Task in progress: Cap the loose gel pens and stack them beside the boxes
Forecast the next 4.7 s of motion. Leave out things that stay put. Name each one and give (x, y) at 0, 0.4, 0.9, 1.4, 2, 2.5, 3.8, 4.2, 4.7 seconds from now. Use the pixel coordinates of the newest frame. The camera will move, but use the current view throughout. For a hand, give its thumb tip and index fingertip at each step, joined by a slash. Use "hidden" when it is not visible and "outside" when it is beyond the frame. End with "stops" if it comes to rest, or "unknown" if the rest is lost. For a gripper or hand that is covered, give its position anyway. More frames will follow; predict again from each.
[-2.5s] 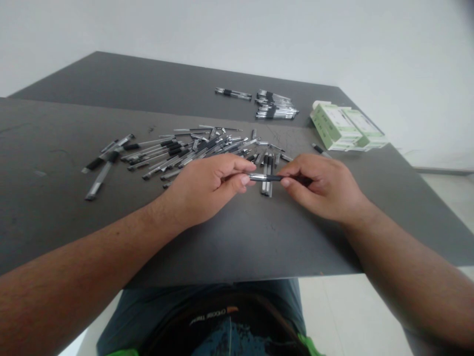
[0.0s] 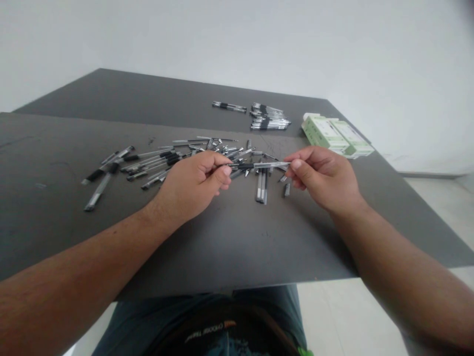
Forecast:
capped gel pen with black grip: (258, 165) (260, 163) (257, 165) (273, 153) (228, 108) (227, 108) hidden hidden hidden
left hand: (231, 170)/(231, 169) (230, 169)/(230, 164) (229, 170)/(230, 167) (234, 177)/(236, 161) (242, 191)/(249, 185) (245, 190)/(249, 186) (235, 188)/(244, 180) stops
right hand: (284, 160)/(285, 162) (282, 165)/(289, 158) (287, 158)/(285, 168) (290, 163)/(285, 162) (234, 120)/(235, 111) (234, 112)/(235, 111) (267, 185)/(264, 172) (271, 185)/(265, 167) (271, 182)/(264, 165)

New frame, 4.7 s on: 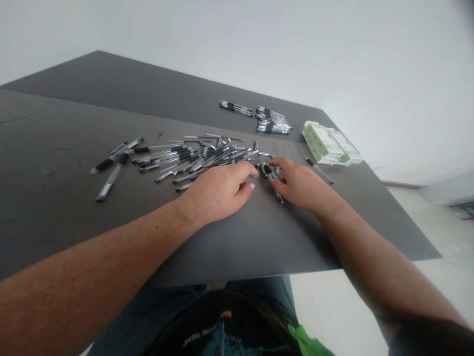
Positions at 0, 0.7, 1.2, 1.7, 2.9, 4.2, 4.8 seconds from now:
clear pen barrel with black grip: (276, 180) (283, 168) (280, 182) (279, 177) (289, 194) (290, 188) (300, 164)
left hand: (247, 186)/(255, 178) (248, 186)/(256, 178) (249, 184)/(256, 176) (250, 182)/(257, 174) (252, 181)/(260, 174) (250, 181)/(258, 174) (255, 179)/(265, 176)
right hand: (276, 181)/(269, 165) (285, 177)/(278, 165) (279, 181)/(273, 170) (285, 180)/(281, 168) (298, 200)/(292, 196) (289, 192)/(289, 193) (285, 168)/(293, 172)

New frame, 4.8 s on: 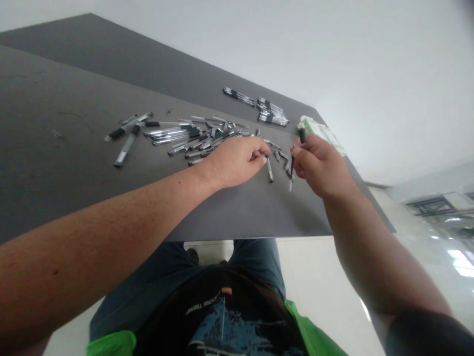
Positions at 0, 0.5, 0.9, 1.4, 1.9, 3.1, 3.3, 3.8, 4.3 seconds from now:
clear pen barrel with black grip: (303, 144) (276, 135) (281, 151) (282, 157) (281, 157) (279, 161) (279, 161) (280, 158) (281, 156)
thin ink refill: (292, 170) (257, 158) (251, 149) (244, 148) (240, 129) (241, 126) (242, 125) (245, 125) (261, 142)
left hand: (261, 158)/(269, 157) (264, 148)/(259, 150) (256, 141)/(258, 136) (250, 133)/(249, 129) (238, 107)/(231, 108) (242, 101)/(233, 105) (242, 100)/(235, 103) (243, 103)/(228, 107) (253, 137)/(248, 135)
right hand: (288, 150)/(294, 153) (255, 129)/(266, 137) (278, 138)/(272, 153) (274, 155)/(270, 160) (273, 156)/(269, 159) (270, 160)/(267, 162) (270, 160)/(266, 162) (271, 158)/(268, 159) (273, 155)/(269, 156)

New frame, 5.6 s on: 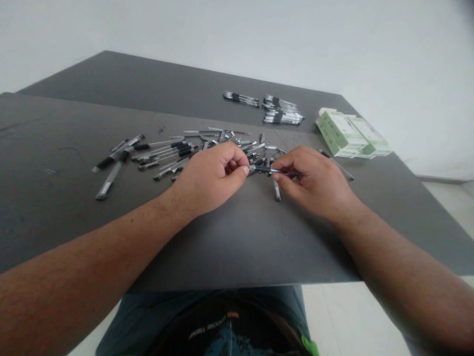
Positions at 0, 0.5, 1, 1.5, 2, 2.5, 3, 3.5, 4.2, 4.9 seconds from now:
right hand: (277, 175)/(272, 173) (274, 177)/(274, 178) (271, 178)/(274, 177) (271, 177)/(274, 179) (272, 176)/(274, 183) (271, 176)/(276, 188) (272, 180)/(276, 180) (270, 180)/(276, 181) (270, 181)/(277, 187) (267, 184)/(274, 185)

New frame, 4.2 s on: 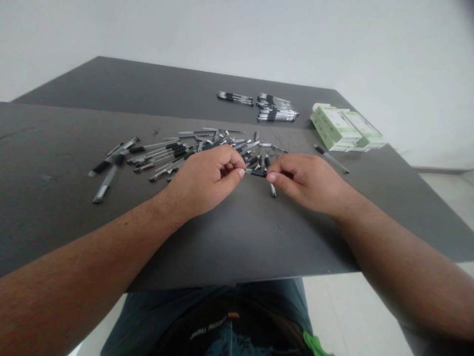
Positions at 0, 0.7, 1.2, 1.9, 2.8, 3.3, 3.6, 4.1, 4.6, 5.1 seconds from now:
clear pen barrel with black grip: (273, 176) (271, 176) (272, 176) (273, 179) (274, 177) (290, 150) (299, 140) (297, 139) (290, 146) (278, 171)
small silver pen tip: hidden hidden hidden hidden hidden hidden hidden hidden (248, 151) (235, 155)
left hand: (240, 172)/(240, 174) (240, 173)/(239, 174) (240, 173)/(240, 174) (239, 174)/(240, 175) (239, 174)/(241, 173) (237, 166)/(239, 153) (254, 167)/(253, 167) (254, 168)/(252, 170) (248, 154)/(243, 154) (236, 157)/(232, 153)
right hand: (263, 177)/(272, 183) (261, 180)/(269, 182) (264, 177)/(270, 183) (266, 182)/(270, 182) (265, 180)/(270, 181) (283, 145)/(289, 157) (294, 133)/(298, 145) (294, 135)/(301, 146) (286, 143)/(289, 152) (274, 173)/(276, 176)

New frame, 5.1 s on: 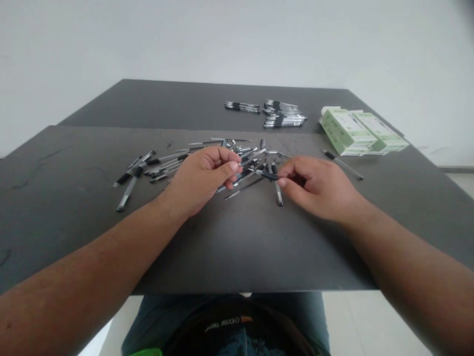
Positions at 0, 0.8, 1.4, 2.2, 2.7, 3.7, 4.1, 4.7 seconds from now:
clear pen barrel with black grip: (283, 180) (278, 185) (277, 184) (276, 187) (278, 189) (278, 189) (279, 185) (278, 182)
small silver pen tip: (241, 165) (254, 180) stops
left hand: (242, 167)/(238, 163) (247, 181)/(248, 180) stops
right hand: (280, 182)/(282, 185) (277, 187)/(275, 190) (274, 185)/(274, 191) (272, 186)/(275, 195) (271, 193)/(275, 191) (273, 193)/(275, 193) (275, 188)/(274, 189) (279, 184)/(276, 183)

